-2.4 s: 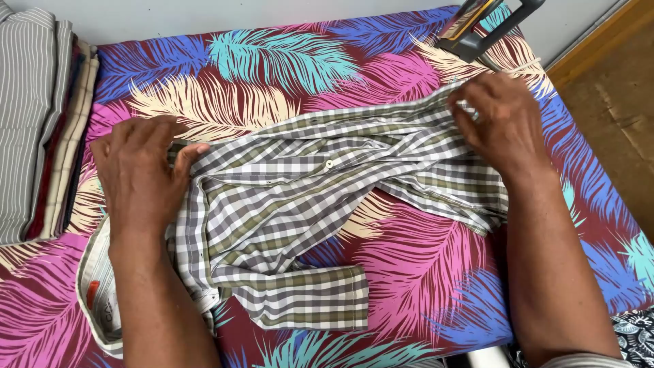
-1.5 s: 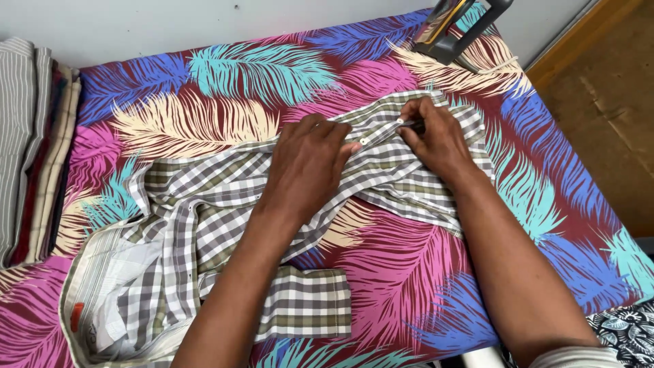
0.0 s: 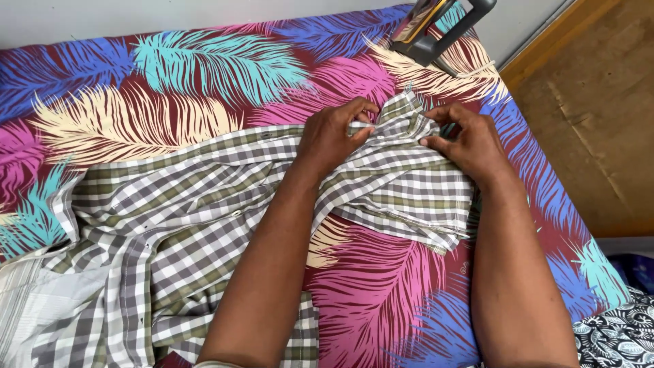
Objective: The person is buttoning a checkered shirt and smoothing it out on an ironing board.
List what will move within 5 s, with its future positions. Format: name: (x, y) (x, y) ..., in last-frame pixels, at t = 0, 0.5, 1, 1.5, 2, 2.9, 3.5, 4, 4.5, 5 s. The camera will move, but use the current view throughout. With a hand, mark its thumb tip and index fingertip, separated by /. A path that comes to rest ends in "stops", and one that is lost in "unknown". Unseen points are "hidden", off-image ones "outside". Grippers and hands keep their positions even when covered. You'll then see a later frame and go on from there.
left hand: (367, 133)/(376, 112) (365, 133)/(367, 131) (362, 128)/(358, 125) (363, 125)/(362, 122) (362, 128)/(363, 124) (366, 135)/(369, 131) (369, 138)/(377, 132) (368, 129)/(376, 128) (372, 132)/(371, 129) (377, 128)/(379, 122)
right hand: (424, 143)/(428, 119) (425, 141)/(424, 113) (444, 117)/(457, 97) (438, 123)/(430, 111) (384, 144)/(385, 142) (382, 132)/(388, 118) (384, 131)/(384, 120) (381, 131)/(393, 132) (381, 133)/(388, 136) (380, 130)/(386, 134)

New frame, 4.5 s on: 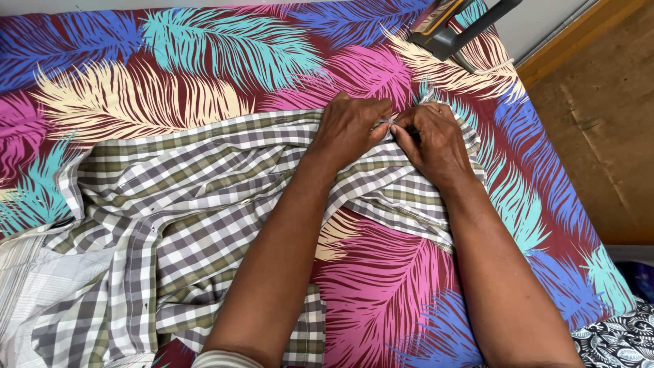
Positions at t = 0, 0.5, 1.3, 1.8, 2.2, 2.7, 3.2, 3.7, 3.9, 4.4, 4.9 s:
green and grey checkered shirt: (237, 190) (237, 193) (223, 202) (222, 207) (222, 209) (215, 213) stops
left hand: (385, 125)/(384, 121) (390, 121)/(393, 115) (340, 112)/(338, 117) (347, 114)/(345, 113) (349, 121)/(346, 120) (347, 125)/(348, 129) (347, 129)/(346, 129) (354, 131)/(347, 134) (355, 136)/(355, 130) (351, 143)/(351, 134) (349, 131)/(345, 134)
right hand: (394, 127)/(401, 130) (393, 123)/(400, 127) (404, 111)/(408, 91) (356, 138)/(353, 131) (356, 140)/(359, 130) (357, 130)/(360, 130) (355, 129)/(360, 132) (357, 130)/(359, 132) (353, 132)/(359, 103) (351, 133)/(364, 132) (366, 127)/(371, 133)

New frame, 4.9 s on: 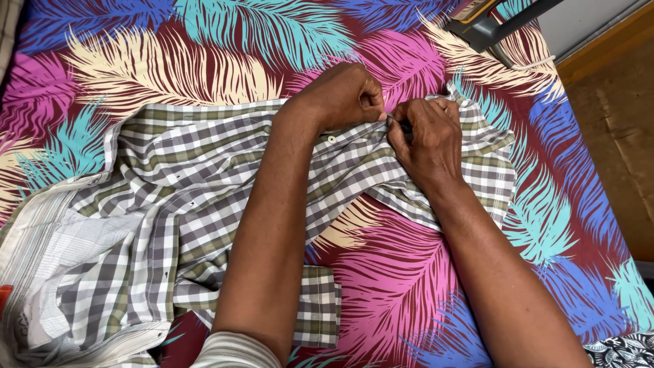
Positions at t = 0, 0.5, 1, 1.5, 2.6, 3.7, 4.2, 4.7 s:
green and grey checkered shirt: (233, 189) (221, 195) (302, 183) stops
left hand: (377, 118)/(373, 122) (319, 109)/(325, 108) (330, 108)/(323, 96) (320, 116)/(342, 102) (348, 82)/(360, 86) (345, 109)/(359, 83) (340, 107)/(352, 82) (348, 127)/(343, 97)
right hand: (396, 116)/(401, 122) (401, 120)/(390, 116) (345, 135)/(349, 127) (327, 145)/(332, 142) (359, 119)/(363, 126) (347, 123)/(358, 128) (356, 120)/(358, 124) (387, 111)/(378, 107)

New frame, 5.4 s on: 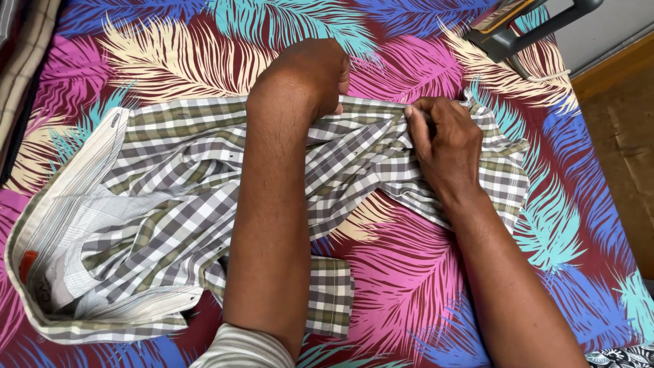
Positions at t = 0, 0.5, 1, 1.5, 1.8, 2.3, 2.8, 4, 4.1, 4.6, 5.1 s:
green and grey checkered shirt: (319, 182) (323, 193) (319, 212) (296, 217) (294, 214) (301, 216) (300, 219) (299, 220) (300, 219) (300, 218) (295, 201)
left hand: (323, 106)/(338, 99) (368, 152)/(358, 151) (362, 172)/(361, 182) (345, 155)/(356, 159) (342, 153)/(353, 159) (342, 162)/(349, 160) (344, 168)/(349, 162) (343, 173)/(350, 168) (343, 169)/(351, 162) (337, 161)/(339, 160) (310, 147)/(317, 144)
right hand: (409, 107)/(417, 111) (433, 173)/(429, 165) (397, 206)/(406, 203) (370, 184)/(365, 186) (364, 170)/(364, 158) (362, 163)/(357, 158) (357, 172)/(367, 177) (359, 166)/(359, 162) (356, 164)/(352, 157) (354, 155)/(353, 150) (386, 144)/(381, 144)

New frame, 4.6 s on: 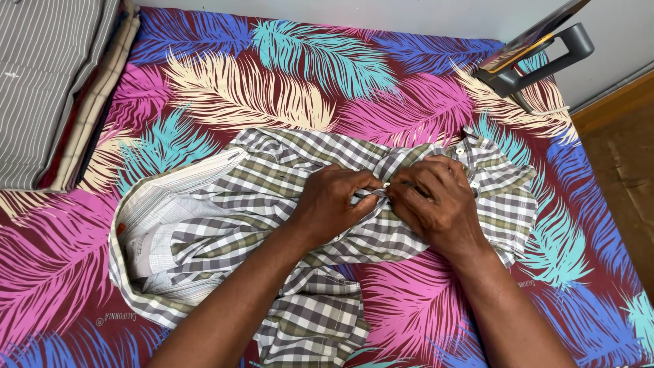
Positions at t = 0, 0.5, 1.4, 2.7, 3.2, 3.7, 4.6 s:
green and grey checkered shirt: (339, 243) (335, 228) (312, 231) (308, 233) (309, 233) (308, 238) (310, 240)
left hand: (374, 194)/(376, 192) (351, 180)/(356, 178) (331, 184)/(333, 192) (330, 183)/(336, 190) (345, 199)/(348, 210) (341, 220)/(348, 219) (339, 228)/(346, 217)
right hand: (390, 189)/(390, 185) (419, 180)/(414, 180) (341, 220)/(336, 219) (336, 219)/(336, 217) (345, 214)/(348, 212) (352, 230)/(351, 223) (342, 218)/(346, 216)

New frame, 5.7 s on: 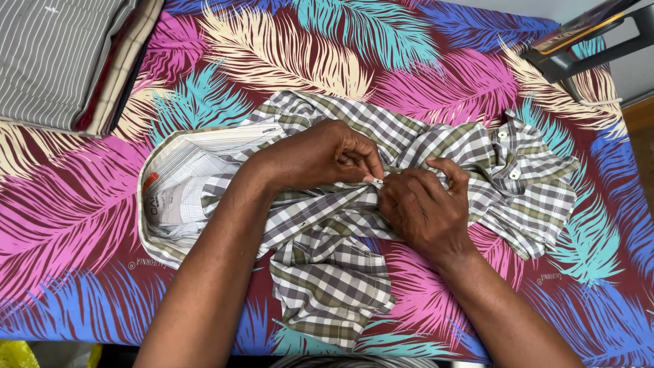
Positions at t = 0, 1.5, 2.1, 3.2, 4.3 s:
green and grey checkered shirt: (342, 204) (307, 200) (314, 202) (315, 203) (348, 214)
left hand: (374, 177)/(381, 181) (323, 152)/(314, 132) (312, 129)/(304, 137) (314, 153)/(308, 167) (319, 163)/(307, 164)
right hand: (384, 181)/(387, 181) (297, 202)/(309, 200) (304, 186)/(306, 184) (316, 156)/(319, 160) (327, 165)/(335, 168)

